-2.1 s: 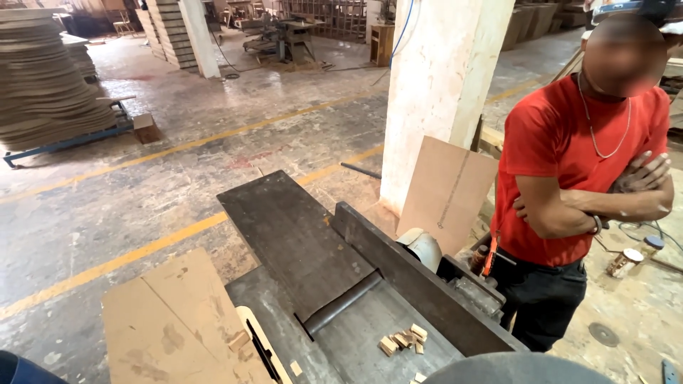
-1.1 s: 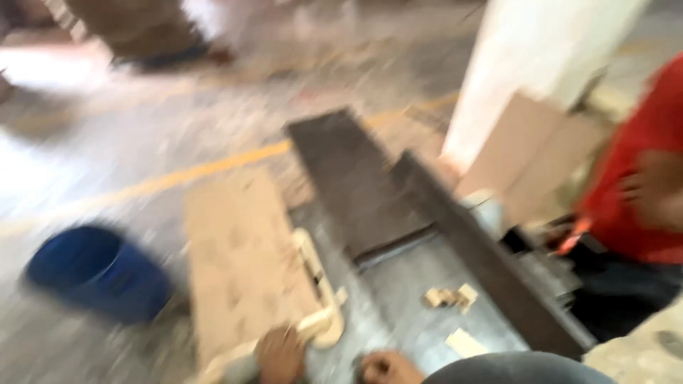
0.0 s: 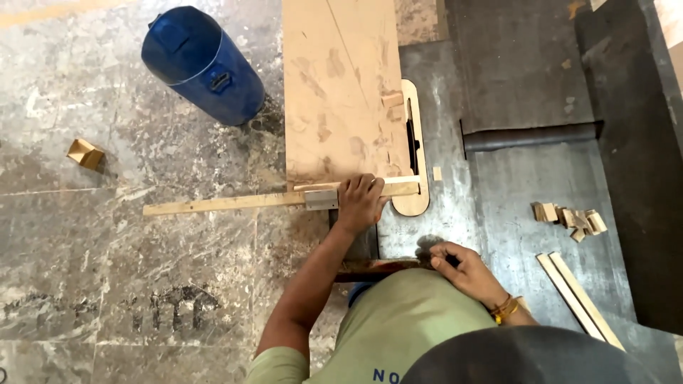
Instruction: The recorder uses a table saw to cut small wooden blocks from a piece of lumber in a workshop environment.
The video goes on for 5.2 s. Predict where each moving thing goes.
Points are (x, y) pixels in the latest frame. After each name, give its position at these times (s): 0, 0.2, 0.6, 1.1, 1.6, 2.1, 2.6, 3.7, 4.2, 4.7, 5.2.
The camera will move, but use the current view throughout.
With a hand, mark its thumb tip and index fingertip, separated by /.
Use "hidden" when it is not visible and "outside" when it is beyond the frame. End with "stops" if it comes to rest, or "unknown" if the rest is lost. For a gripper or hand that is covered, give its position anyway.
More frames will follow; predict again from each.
sliding saw sled with wooden fence: (344, 85) (343, 85) (338, 85) (339, 84) (337, 82) (333, 81) (331, 82) (382, 100) (399, 106) (388, 123) (383, 128)
thin pale wood strip: (357, 183) (357, 183) (363, 182) (365, 182) (364, 181) (362, 182) (361, 177) (366, 206) (377, 209) (380, 214) (378, 216)
small cut wood block: hidden hidden hidden hidden hidden hidden hidden (605, 220) (610, 229) (613, 240) (613, 240)
left hand: (386, 200)/(381, 182) (387, 199)/(384, 179) (394, 198)/(390, 179) (391, 199)/(387, 182) (394, 198)/(387, 183) (395, 197)/(387, 182) (392, 192)/(384, 180) (407, 219)/(400, 204) (401, 224)/(398, 204) (404, 233)/(401, 211) (405, 232)/(404, 212)
right hand: (435, 262)/(432, 254) (433, 260)/(430, 254) (431, 258)/(429, 251) (443, 244)/(442, 233) (441, 199)/(442, 187) (424, 181)/(425, 179) (421, 173)/(417, 169) (597, 232)/(607, 230) (600, 238)/(612, 239) (582, 258)/(587, 254) (485, 257)/(487, 242)

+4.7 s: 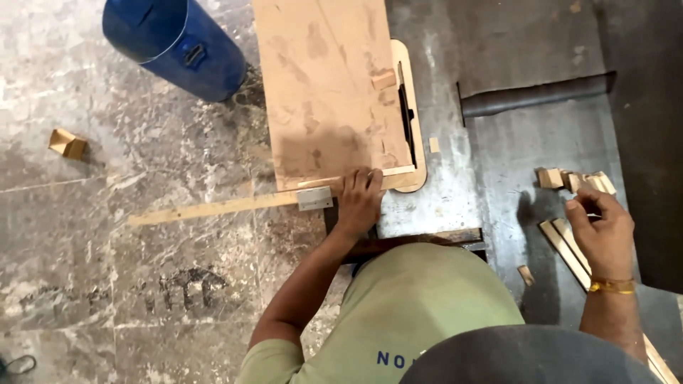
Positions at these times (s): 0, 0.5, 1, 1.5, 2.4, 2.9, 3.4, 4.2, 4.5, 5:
sliding saw sled with wooden fence: (329, 81) (326, 85) (325, 82) (325, 80) (321, 83) (319, 83) (321, 84) (318, 68) stops
thin pale wood strip: (356, 176) (353, 179) (352, 180) (353, 175) (345, 180) (357, 177) (360, 176) (359, 161) stops
left hand: (383, 193)/(378, 172) (383, 193)/(380, 172) (376, 178)/(376, 167) (380, 165)/(374, 165) (343, 203)/(322, 177) (351, 202)/(335, 178) (380, 193)/(369, 174) (377, 178)/(372, 161) stops
right hand: (570, 203)/(576, 198) (466, 212)/(468, 196) (464, 221)/(466, 207) (450, 223)/(451, 209) (445, 228)/(445, 212) (441, 229)/(441, 212) (441, 231)/(441, 215) (437, 210)/(435, 193) (433, 167)/(437, 151) (415, 158)/(412, 144)

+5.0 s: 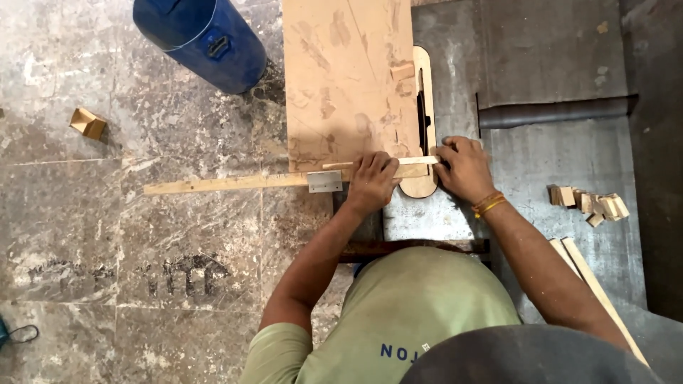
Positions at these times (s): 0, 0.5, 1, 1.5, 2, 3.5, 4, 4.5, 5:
sliding saw sled with wooden fence: (350, 67) (350, 68) (349, 67) (349, 67) (346, 66) (340, 45) (339, 55) (365, 75) (367, 81)
thin pale wood strip: (381, 162) (382, 162) (383, 162) (382, 162) (382, 161) (371, 157) (366, 159) (389, 186) (393, 185)
small cut wood block: hidden hidden hidden hidden hidden (434, 145) (555, 185) (596, 202) (602, 214)
left hand: (399, 182)/(396, 161) (400, 182)/(395, 162) (399, 180)/(396, 160) (400, 180)/(398, 159) (398, 180)/(391, 160) (398, 173)/(389, 155) (394, 173)/(387, 153) (411, 204)/(407, 180) (399, 207)/(396, 184)
right hand: (438, 166)/(436, 152) (440, 166)/(439, 158) (443, 168)/(440, 153) (440, 163)/(439, 156) (446, 161)/(444, 151) (436, 152)/(439, 147) (563, 205)/(572, 199) (608, 218)/(617, 214) (625, 231)/(636, 231)

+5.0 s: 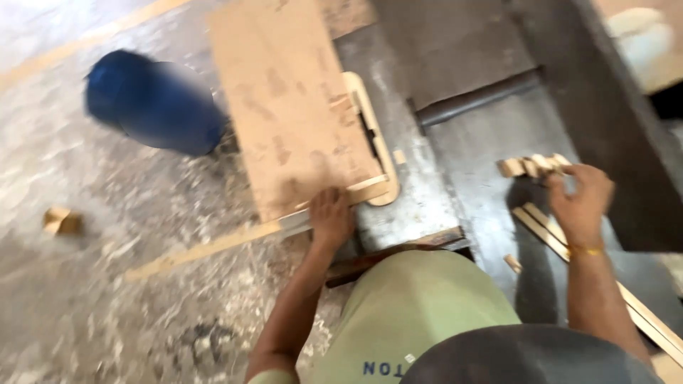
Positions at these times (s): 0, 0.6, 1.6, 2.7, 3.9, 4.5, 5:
sliding saw sled with wooden fence: (290, 105) (288, 113) (275, 100) (266, 92) (304, 107) (301, 128) (294, 113)
thin pale wood strip: (341, 192) (348, 190) (342, 177) (332, 174) (368, 202) (372, 207) (366, 187)
small cut wood block: hidden hidden hidden hidden (584, 170) (565, 188) (544, 208)
left hand: (352, 211)/(344, 190) (360, 208)/(348, 187) (356, 191)/(342, 172) (353, 188)/(341, 172) (375, 224)/(368, 200) (374, 228)/(364, 206) (366, 206)/(358, 189)
right hand: (555, 180)/(564, 178) (507, 182)/(512, 180) (395, 173)/(393, 161) (379, 162)/(382, 158) (575, 178)/(585, 174) (554, 187)/(560, 178) (519, 196)/(526, 185)

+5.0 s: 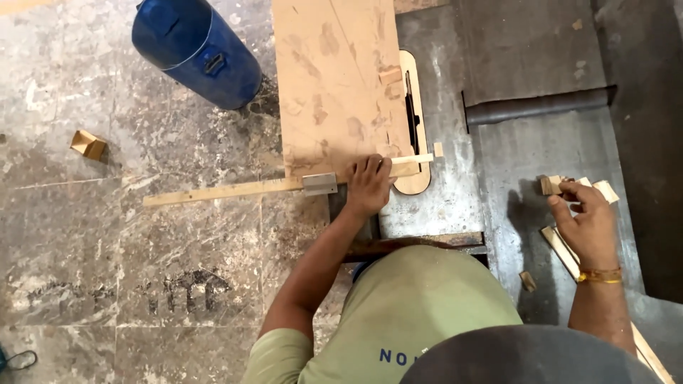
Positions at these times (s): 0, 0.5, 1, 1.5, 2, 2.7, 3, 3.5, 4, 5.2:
sliding saw sled with wooden fence: (339, 70) (336, 70) (335, 71) (332, 67) (329, 58) (336, 59) (350, 87) (365, 99) (353, 106) (342, 97)
thin pale wood strip: (396, 161) (395, 159) (390, 160) (389, 156) (384, 154) (390, 161) (403, 192) (412, 197) (405, 196) (413, 183)
small cut wood block: hidden hidden hidden hidden hidden (610, 191) (611, 199) (623, 226) stops
left hand: (392, 180)/(388, 161) (394, 178)/(388, 159) (393, 179)/(386, 160) (393, 176)/(386, 158) (393, 174)/(385, 155) (398, 179)/(393, 159) (408, 212)/(404, 189) (403, 221)/(403, 199) (397, 214)/(397, 195) (406, 204)/(401, 184)
right hand: (552, 198)/(563, 188) (508, 195)/(513, 182) (430, 164)/(429, 159) (424, 154)/(422, 150) (425, 153)/(423, 149) (604, 201)/(612, 199) (613, 206)/(623, 204) (656, 228)/(669, 224) (577, 228)/(587, 218) (462, 204)/(465, 187)

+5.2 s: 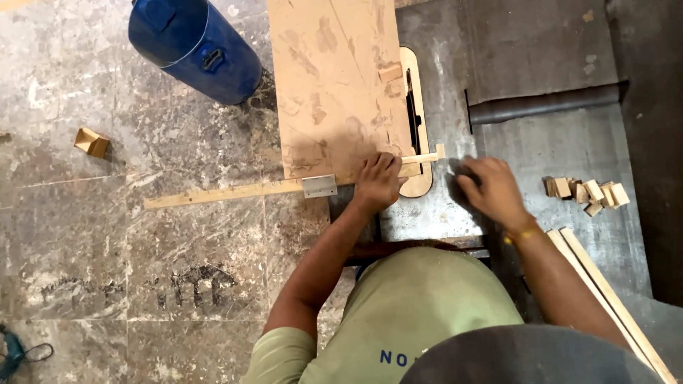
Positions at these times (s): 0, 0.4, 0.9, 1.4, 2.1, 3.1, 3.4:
sliding saw sled with wooden fence: (338, 70) (339, 68) (335, 64) (331, 59) (358, 74) (357, 90) (359, 80)
thin pale wood strip: (411, 159) (404, 159) (403, 156) (398, 154) (425, 181) (426, 182) (425, 168)
small cut wood block: hidden hidden hidden (429, 152) (671, 189) (653, 203) (653, 203)
left hand: (404, 181)/(398, 161) (405, 179)/(400, 156) (404, 176)/(397, 159) (402, 174)/(396, 158) (427, 201)/(423, 177) (417, 205)/(416, 182) (414, 190)/(414, 168)
right hand: (460, 179)/(463, 162) (433, 162)/(435, 158) (431, 157)/(432, 152) (441, 151)/(443, 146) (650, 196)/(662, 196) (627, 206)/(633, 205) (597, 207)/(600, 204)

